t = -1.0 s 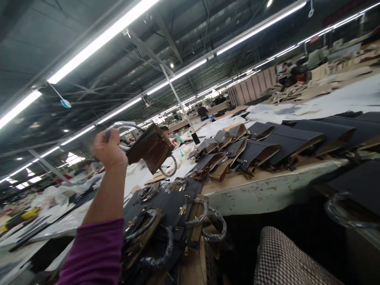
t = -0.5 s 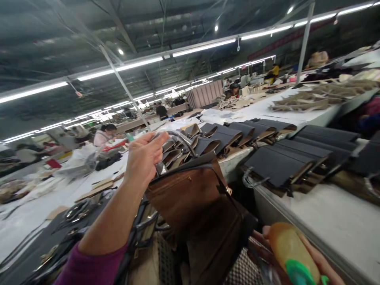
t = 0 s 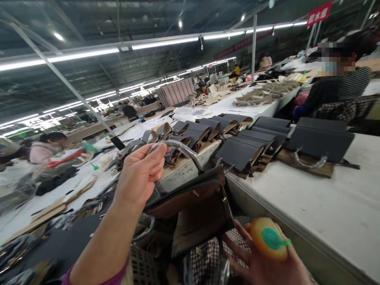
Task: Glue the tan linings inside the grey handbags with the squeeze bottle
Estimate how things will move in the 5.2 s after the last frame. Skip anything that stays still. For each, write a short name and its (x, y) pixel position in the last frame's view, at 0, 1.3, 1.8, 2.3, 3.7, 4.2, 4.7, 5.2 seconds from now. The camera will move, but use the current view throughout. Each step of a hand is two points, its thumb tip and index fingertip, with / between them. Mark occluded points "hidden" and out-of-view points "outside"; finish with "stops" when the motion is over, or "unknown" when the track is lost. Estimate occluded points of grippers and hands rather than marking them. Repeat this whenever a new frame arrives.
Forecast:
grey handbag with tan lining: (196, 210) (205, 248) (194, 240) (200, 242) (203, 227) (190, 244) (205, 242) (203, 239)
glue squeeze bottle with green nozzle: (268, 239) hidden hidden hidden (260, 196) (275, 204) (243, 216) (224, 195)
left hand: (170, 146)/(169, 152) (211, 229)/(211, 231) (185, 194)/(191, 199) (196, 221)/(204, 220) (214, 210)/(218, 210) (187, 202)/(186, 195) (206, 196)/(202, 192) (204, 201)/(205, 194)

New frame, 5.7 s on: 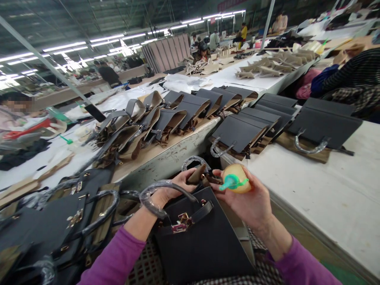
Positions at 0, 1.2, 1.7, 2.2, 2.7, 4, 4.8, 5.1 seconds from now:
grey handbag with tan lining: (203, 236) (205, 226) (205, 228) (205, 229) (206, 229) (200, 209) (202, 217) (202, 218)
glue squeeze bottle with green nozzle: (236, 179) (266, 177) (263, 176) (269, 190) (277, 207) (274, 197) (259, 195) (261, 201)
left hand: (204, 189)/(204, 177) (208, 184)/(210, 174) (206, 185)/(208, 176) (206, 185)/(208, 176) (209, 185)/(210, 176) (198, 206)/(207, 196) (196, 225)/(211, 211) (196, 225)/(210, 211)
right hand: (245, 169)/(231, 171) (259, 179)/(266, 166) (254, 179)/(261, 166) (260, 193)/(264, 179) (267, 210)/(268, 194) (270, 198)/(275, 188) (252, 195)/(256, 188) (254, 200)/(256, 191)

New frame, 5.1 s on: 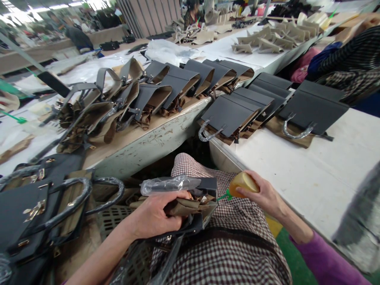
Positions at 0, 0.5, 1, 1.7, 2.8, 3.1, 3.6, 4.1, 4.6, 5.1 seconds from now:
grey handbag with tan lining: (181, 207) (181, 209) (180, 215) (180, 217) (179, 217) (179, 217) (180, 217) (180, 213) (177, 204) (172, 187)
glue squeeze bottle with green nozzle: (243, 186) (245, 187) (244, 191) (241, 190) (244, 199) (247, 207) (250, 206) (249, 198) (246, 195) (265, 195)
left hand: (174, 215)/(190, 200) (175, 219)/(191, 203) (172, 234)/(184, 223) (171, 241)/(185, 232) (172, 238)/(186, 225) (174, 238)/(189, 227) (173, 236)/(186, 225) (173, 231)/(185, 219) (175, 206)/(187, 196) (147, 160)/(140, 157)
right hand: (237, 186)/(240, 176) (238, 187)/(241, 178) (239, 191)/(243, 183) (236, 188)/(240, 182) (240, 193)/(236, 194) (242, 201)/(237, 201) (245, 200)/(241, 200) (245, 192)/(246, 190) (243, 193)/(244, 185) (273, 187)/(246, 188)

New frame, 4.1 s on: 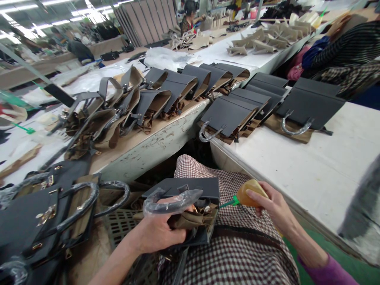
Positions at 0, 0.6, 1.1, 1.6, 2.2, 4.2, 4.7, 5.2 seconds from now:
grey handbag with tan lining: (184, 211) (181, 202) (176, 186) (174, 211) (174, 207) (172, 217) (177, 217) (178, 207)
glue squeeze bottle with green nozzle: (251, 194) (248, 191) (265, 189) (221, 190) (217, 181) (207, 171) (211, 154) (250, 168)
left hand: (179, 228)/(189, 216) (179, 204)/(191, 193) (151, 161)/(144, 158) (147, 190)/(151, 182) (176, 204)/(184, 181) unknown
right hand: (247, 188)/(248, 187) (245, 189)/(246, 182) (272, 180)/(247, 183) (226, 178)/(213, 178) (217, 172)/(212, 168) (209, 163)/(197, 167) (219, 145)/(198, 152) (246, 170)/(247, 157)

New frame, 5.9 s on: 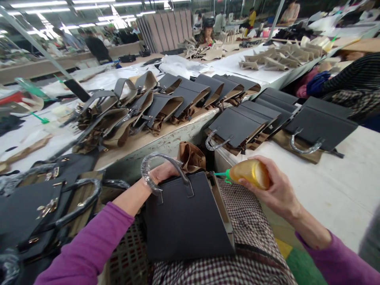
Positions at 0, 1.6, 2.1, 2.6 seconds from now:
grey handbag with tan lining: (187, 214) hidden (188, 211) (184, 205)
glue squeeze bottle with green nozzle: (249, 173) (260, 204) (264, 207) (270, 198)
right hand: (241, 179)/(249, 161) (250, 210)/(252, 190) (257, 206)/(257, 196) (268, 195)/(269, 189)

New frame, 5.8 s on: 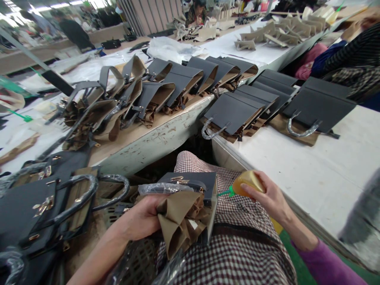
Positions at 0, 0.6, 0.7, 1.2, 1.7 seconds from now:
glue squeeze bottle with green nozzle: (248, 184) (246, 188) (246, 189) (251, 200) (254, 200)
left hand: (188, 228)/(184, 234) (190, 229)/(190, 234) (190, 228)/(191, 232) (190, 227)/(191, 228) (192, 226)/(188, 232)
right hand: (242, 183)/(247, 177) (242, 185)/(242, 181) (242, 186)/(242, 181) (247, 195)/(243, 194) (250, 196)/(246, 193)

